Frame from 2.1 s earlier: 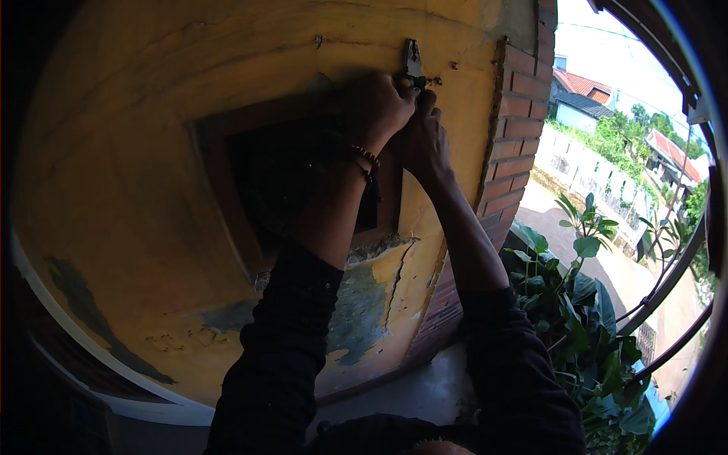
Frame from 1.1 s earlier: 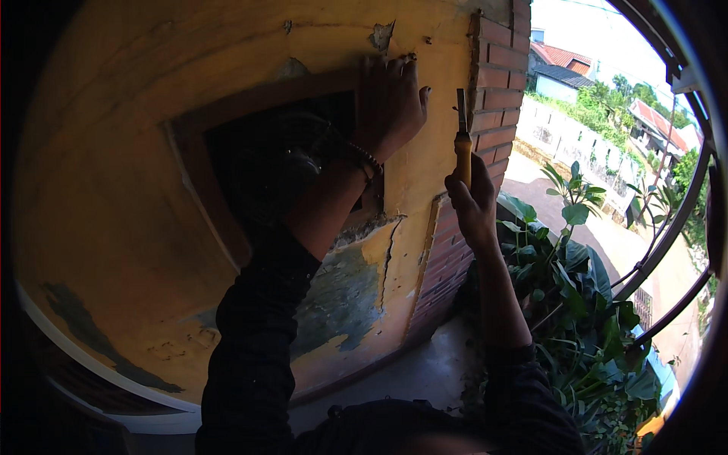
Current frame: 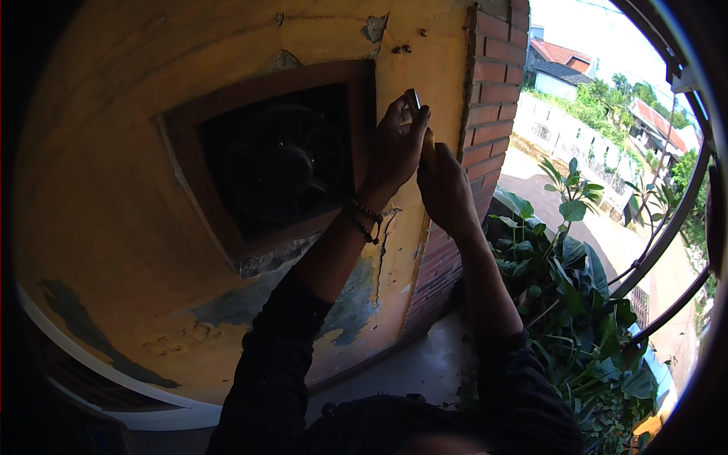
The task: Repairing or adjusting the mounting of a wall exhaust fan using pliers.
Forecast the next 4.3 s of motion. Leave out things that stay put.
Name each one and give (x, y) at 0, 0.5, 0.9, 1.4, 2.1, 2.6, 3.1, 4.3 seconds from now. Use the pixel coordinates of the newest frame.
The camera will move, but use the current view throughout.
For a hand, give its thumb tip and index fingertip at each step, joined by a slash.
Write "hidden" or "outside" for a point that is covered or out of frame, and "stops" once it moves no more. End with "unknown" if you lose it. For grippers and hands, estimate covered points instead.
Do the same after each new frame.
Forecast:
yellow and black handled pliers: (423, 134) (438, 84) (435, 79) (443, 61) (451, 57) (438, 60) (446, 57) (451, 61)
left hand: (433, 112)/(424, 107) (445, 83)/(452, 91) (442, 79)/(451, 83) (442, 56)/(462, 63) (462, 60)/(465, 64) (462, 57)/(470, 68) (457, 48)/(473, 58) (461, 56)/(470, 73)
right hand: (425, 172)/(427, 153) (445, 122)/(451, 98) (448, 112)/(448, 91) (468, 84)/(458, 61) (483, 80)/(478, 71) (475, 80)/(466, 73) (482, 72)/(481, 46) (484, 86)/(475, 72)

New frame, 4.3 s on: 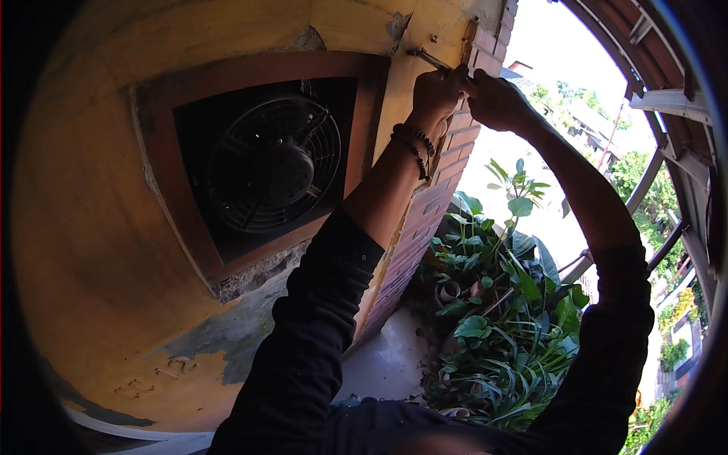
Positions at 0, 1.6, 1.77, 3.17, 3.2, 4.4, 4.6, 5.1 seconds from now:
yellow and black handled pliers: (450, 71) (462, 71) (465, 70) (530, 124) (531, 128) (430, 77) stops
left hand: (465, 68)/(471, 85) (463, 55)/(472, 74) (463, 51)/(475, 71) (446, 65)/(435, 71) (457, 78)/(444, 91) (434, 86)/(419, 76) (431, 98)/(408, 80) (439, 93)/(421, 84)
right hand: (477, 99)/(468, 83) (471, 90)/(489, 95) (482, 88)/(490, 90) (535, 145)/(538, 148) (526, 145)/(531, 150) (444, 97)/(438, 105) (444, 96)/(434, 101) (430, 96)/(434, 99)

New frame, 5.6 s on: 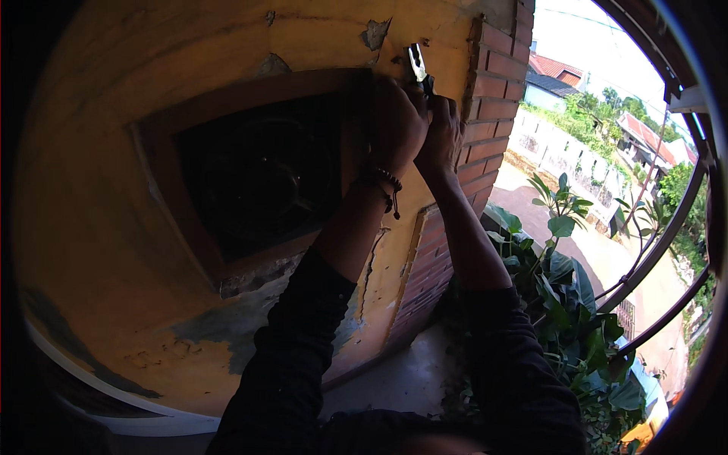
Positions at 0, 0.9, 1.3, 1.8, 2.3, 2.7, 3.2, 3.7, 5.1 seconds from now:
yellow and black handled pliers: (423, 81) (414, 73) (418, 85) (414, 86) (418, 92) (433, 91) (443, 107) (458, 180) (456, 91)
left hand: (422, 91)/(403, 92) (413, 75)/(396, 76) (412, 79)/(396, 84) (411, 80)/(394, 85) (410, 23)/(390, 28) outside outside outside (455, 114)/(444, 111)
right hand: (418, 110)/(430, 101) (406, 107)/(415, 94) (403, 118)/(415, 101) (402, 120)/(426, 99) (406, 113)/(427, 104) (436, 123)/(429, 93) (447, 118)/(442, 107) (453, 173)/(443, 174) (461, 124)/(461, 108)

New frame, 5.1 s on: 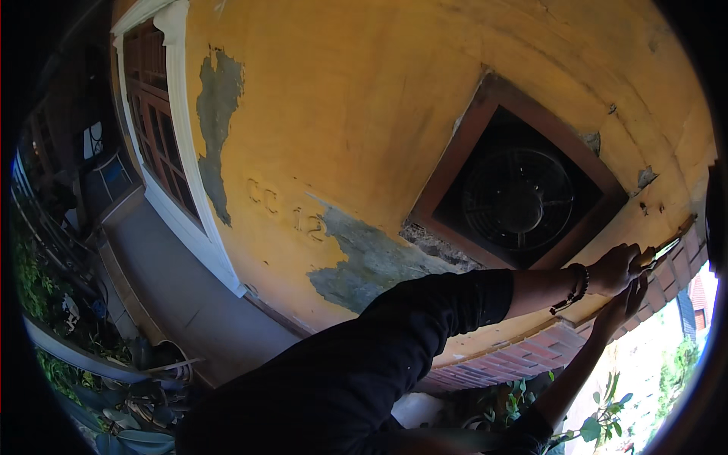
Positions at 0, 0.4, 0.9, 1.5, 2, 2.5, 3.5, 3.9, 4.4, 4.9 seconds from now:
yellow and black handled pliers: (648, 258) (636, 274) (631, 248) (642, 234) (641, 235) (638, 232) (658, 292) (632, 307) (636, 297) (638, 290)
left hand: (638, 274)/(634, 266) (623, 286)/(624, 274) (618, 259)/(613, 254) (629, 245)/(624, 243) (625, 248)/(620, 248) (632, 250)/(619, 242) (638, 258)/(621, 246) (643, 248)/(649, 220) (631, 254)/(643, 225) (637, 247)/(653, 224)
right hand: (632, 285)/(640, 273) (623, 286)/(630, 272) (625, 266)/(630, 261) (636, 247)/(642, 247) (628, 249)/(638, 245) (609, 253)/(643, 235) (631, 313)/(651, 296) (619, 322)/(621, 311) (625, 318)/(622, 306) (630, 314)/(628, 297)

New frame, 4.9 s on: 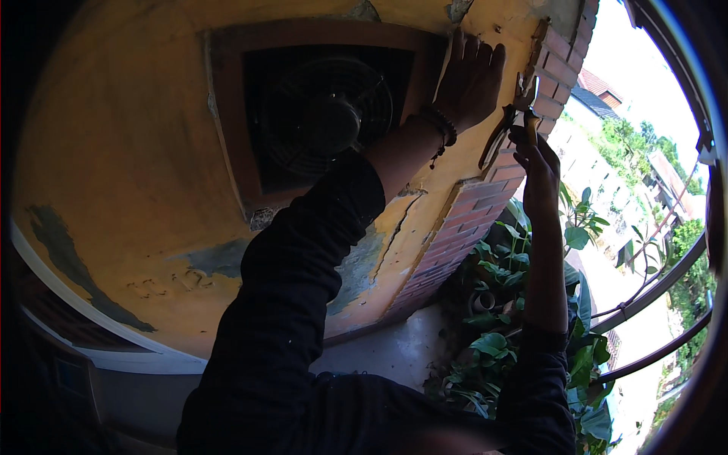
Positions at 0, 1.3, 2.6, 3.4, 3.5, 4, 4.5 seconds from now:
yellow and black handled pliers: (521, 113) (512, 100) (481, 78) (467, 69) (467, 69) (464, 66) (478, 73)
left hand: (492, 75)/(497, 46) (489, 64)/(473, 38) (494, 79)/(489, 86) (470, 66)/(453, 64) (472, 69)/(453, 68) (464, 65)/(447, 65) (476, 71)/(468, 85)
right hand: (528, 139)/(515, 125) (515, 117)/(514, 137) (477, 114)/(485, 92) (471, 87)/(474, 86) (467, 90)/(471, 92) (454, 93)/(432, 85) (479, 102)/(458, 102)

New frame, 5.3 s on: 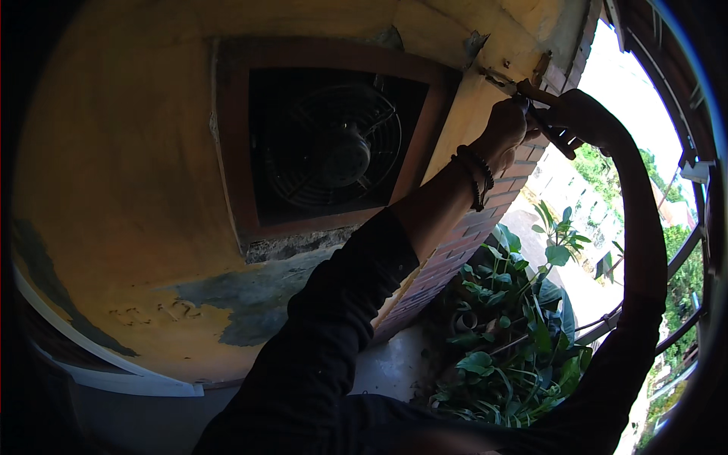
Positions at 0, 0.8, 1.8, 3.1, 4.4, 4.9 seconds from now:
yellow and black handled pliers: (522, 94) (526, 95) (508, 107) (519, 98) (526, 139) (503, 128)
left hand: (522, 98)/(536, 109) (523, 95)/(545, 102) (532, 127)/(525, 125) (538, 101)/(538, 109) (482, 114)/(483, 75) (483, 127)/(472, 108)
right hand: (542, 108)/(547, 122) (537, 115)/(549, 131) (520, 142)/(518, 141) (529, 127)/(533, 137) (528, 169)/(512, 167) (500, 148)/(483, 151)

